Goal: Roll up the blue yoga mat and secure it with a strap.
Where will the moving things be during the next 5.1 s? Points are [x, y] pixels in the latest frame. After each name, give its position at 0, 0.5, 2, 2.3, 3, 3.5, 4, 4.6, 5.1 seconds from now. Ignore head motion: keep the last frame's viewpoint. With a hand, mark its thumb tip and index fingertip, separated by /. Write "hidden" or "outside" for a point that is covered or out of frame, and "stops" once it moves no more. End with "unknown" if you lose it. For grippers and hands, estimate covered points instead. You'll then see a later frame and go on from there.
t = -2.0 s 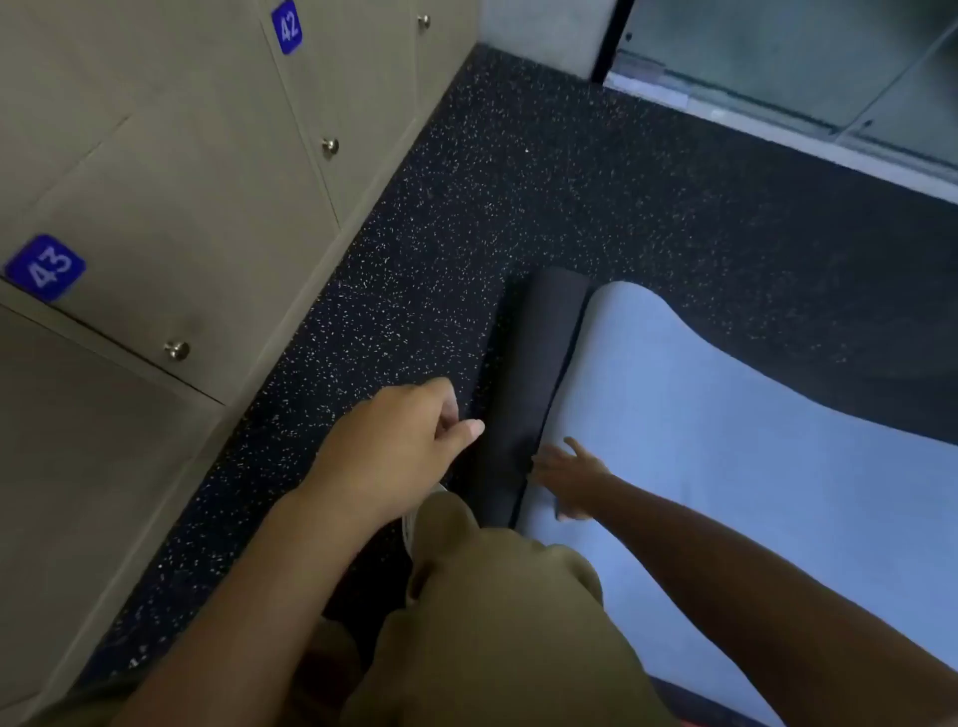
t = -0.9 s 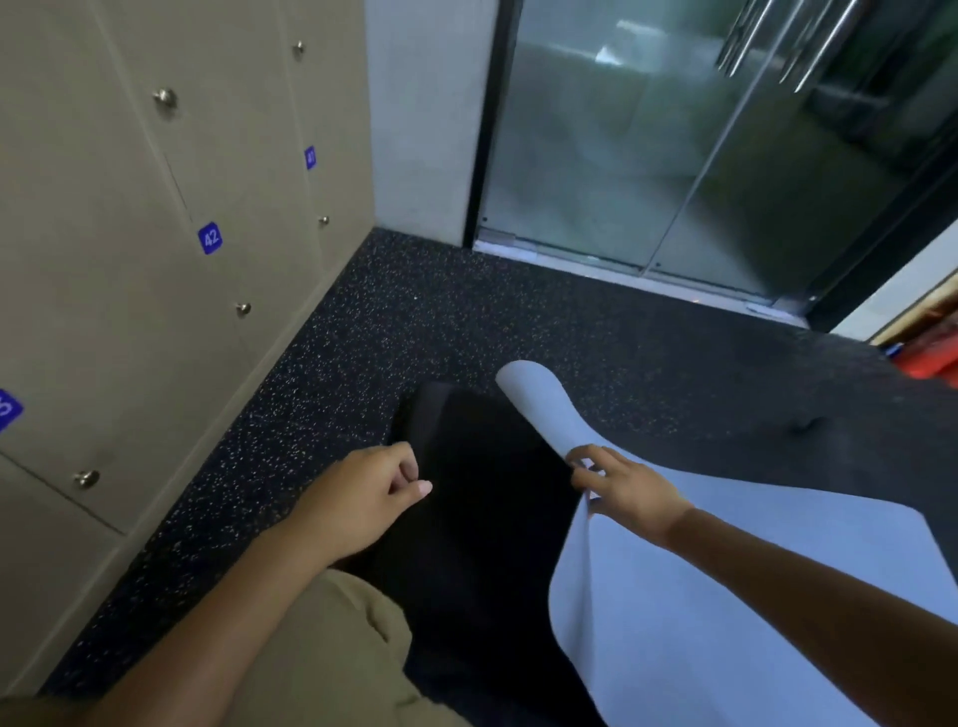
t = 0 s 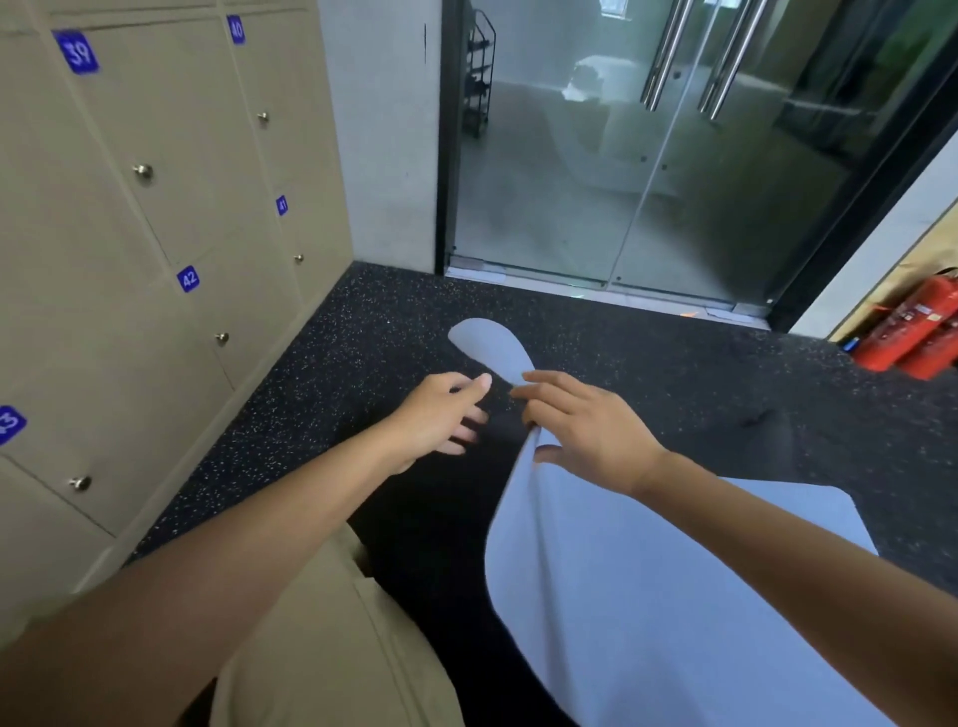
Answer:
blue yoga mat with gray underside: [659, 592] [663, 535] outside outside [410, 303] [75, 656] outside hidden hidden
left hand: [490, 376]/[488, 391] [485, 410]/[491, 414] unknown
right hand: [533, 460]/[537, 425] [549, 386]/[505, 326] unknown

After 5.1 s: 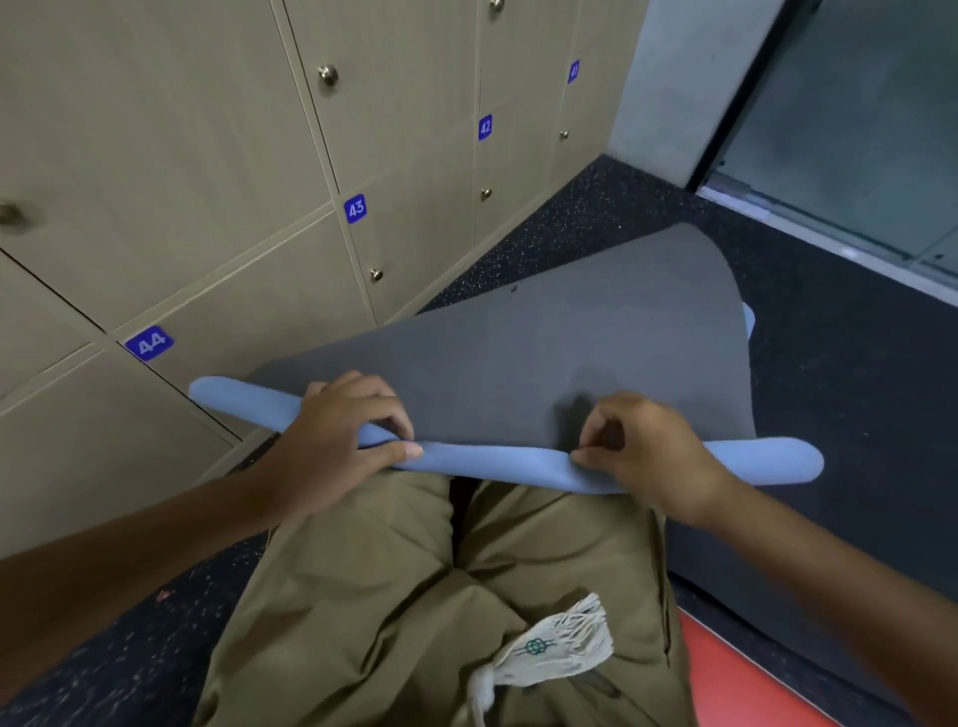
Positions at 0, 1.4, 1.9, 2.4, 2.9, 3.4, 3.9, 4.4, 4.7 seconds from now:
blue yoga mat with gray underside: [539, 375] [529, 376] [531, 361] [522, 354] [518, 355] [510, 354] [504, 349] stops
left hand: [420, 441]/[404, 448] [440, 436]/[406, 441] [442, 416]/[386, 374] [428, 408]/[396, 404] [424, 435]/[403, 405] [431, 408]/[406, 390] [434, 420]/[407, 398] [428, 374]/[411, 377] [429, 353]/[421, 352]
right hand: [577, 454]/[588, 452] [567, 447]/[591, 456] [556, 424]/[610, 421] [556, 420]/[610, 403] [559, 403]/[584, 412] [563, 413]/[586, 402] [564, 399]/[603, 392] [575, 392]/[591, 374] [574, 357]/[583, 369]

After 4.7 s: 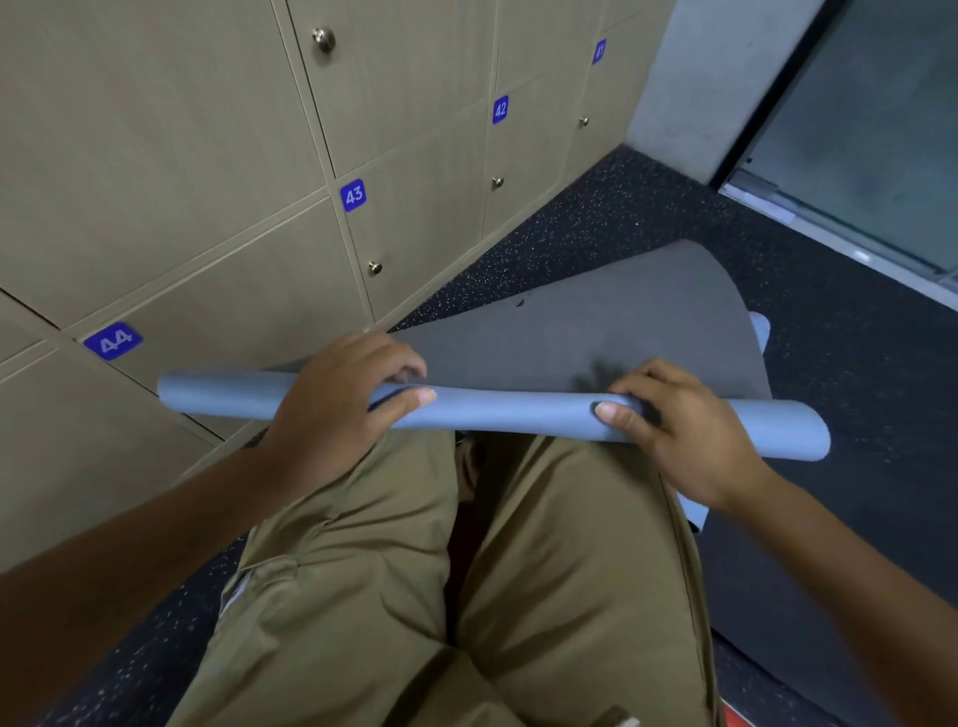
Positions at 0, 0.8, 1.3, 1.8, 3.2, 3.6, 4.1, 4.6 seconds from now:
blue yoga mat with gray underside: [516, 382] [515, 370] [516, 366] [513, 348] [524, 326] [545, 292] [594, 247] outside
left hand: [428, 385]/[418, 382] [440, 370]/[416, 378] [445, 394]/[422, 348] [440, 333]/[410, 357] [461, 356]/[436, 296] [487, 306]/[460, 283] [476, 261]/[472, 172] outside
right hand: [602, 398]/[609, 408] [586, 406]/[603, 371] [578, 369]/[588, 373] [573, 373]/[582, 335] [562, 320]/[564, 311] [580, 318]/[598, 252] [649, 239]/[686, 195] outside

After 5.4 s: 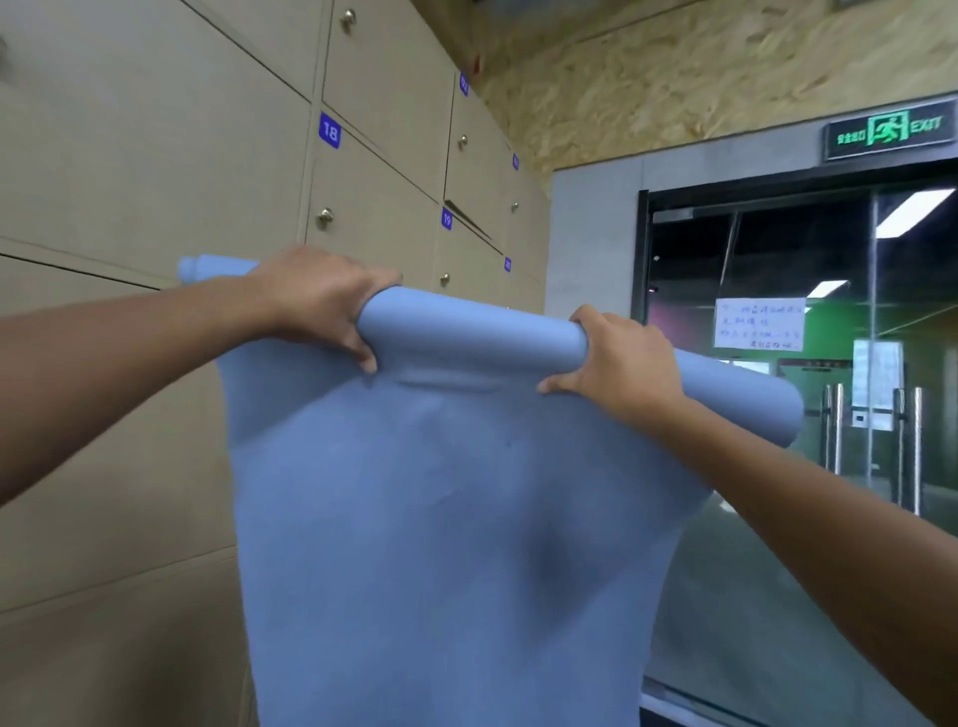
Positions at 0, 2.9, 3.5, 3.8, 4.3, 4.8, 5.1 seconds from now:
blue yoga mat with gray underside: [464, 450] outside outside outside outside outside outside
left hand: [378, 375]/[378, 307] outside outside outside outside outside outside
right hand: [537, 384]/[573, 336] outside outside outside outside outside outside

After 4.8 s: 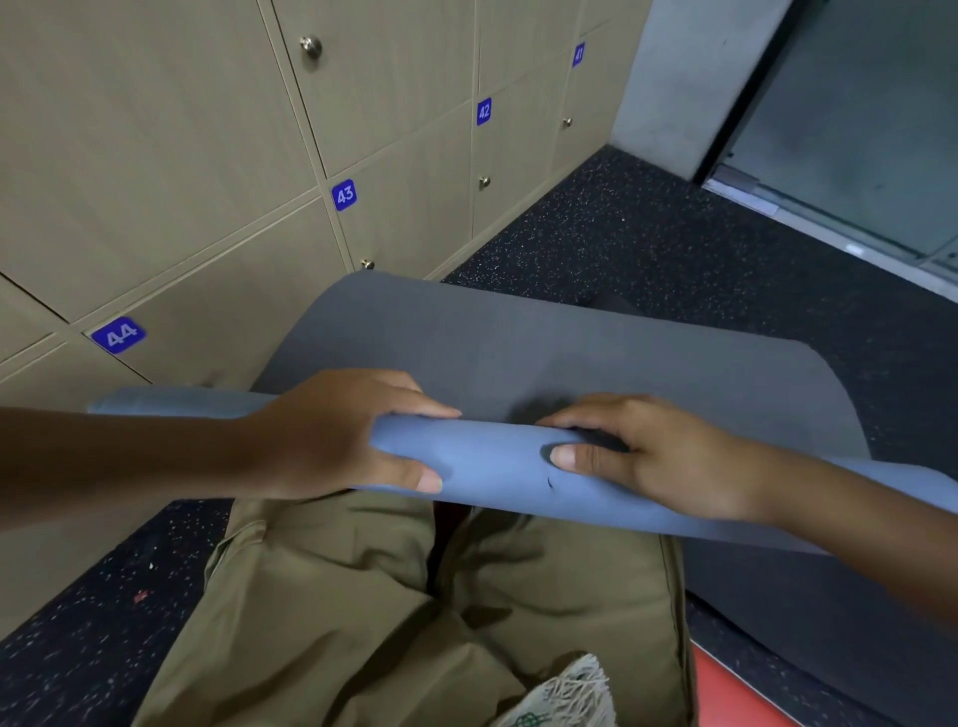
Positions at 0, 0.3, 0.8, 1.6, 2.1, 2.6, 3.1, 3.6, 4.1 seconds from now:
blue yoga mat with gray underside: [509, 447] [509, 429] [518, 405] [531, 375] [527, 355] [531, 338] [530, 319] [530, 307] [534, 291]
left hand: [436, 486]/[462, 416] [442, 443]/[464, 416] [466, 421]/[476, 369] [469, 356]/[484, 348] [482, 381]/[481, 313] [486, 333]/[494, 304] [496, 318]/[489, 268] [499, 326]/[486, 294] [485, 311]/[488, 254]
right hand: [550, 446]/[537, 439] [564, 460]/[566, 411] [564, 400]/[555, 392] [575, 393]/[581, 345] [576, 343]/[567, 330] [573, 351]/[582, 305] [563, 298]/[569, 304] [566, 279]/[584, 286] [566, 250]/[586, 298]

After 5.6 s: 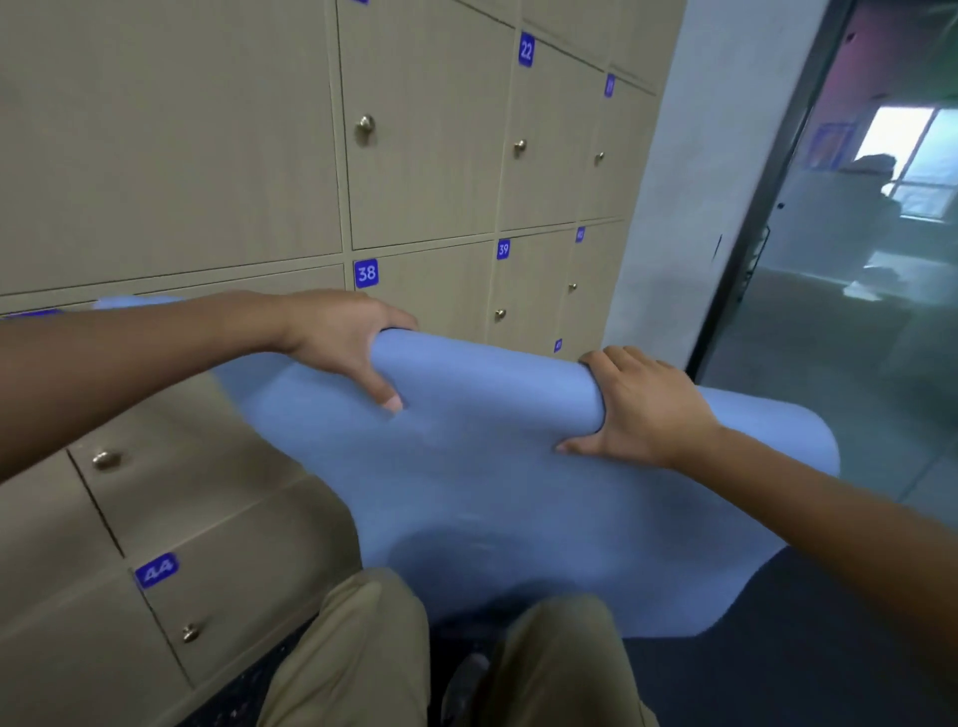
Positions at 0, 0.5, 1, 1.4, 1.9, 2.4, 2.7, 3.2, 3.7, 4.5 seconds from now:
blue yoga mat with gray underside: [494, 427] [447, 615] outside outside [445, 721] [454, 690] [461, 671] [474, 639] [487, 610] [478, 578]
right hand: [557, 451]/[580, 377] [547, 719]/[556, 578] outside outside outside/[509, 685] [520, 699]/[499, 641] [521, 682]/[502, 615] [513, 610]/[501, 605] [544, 605]/[547, 550] [529, 534]/[532, 549]

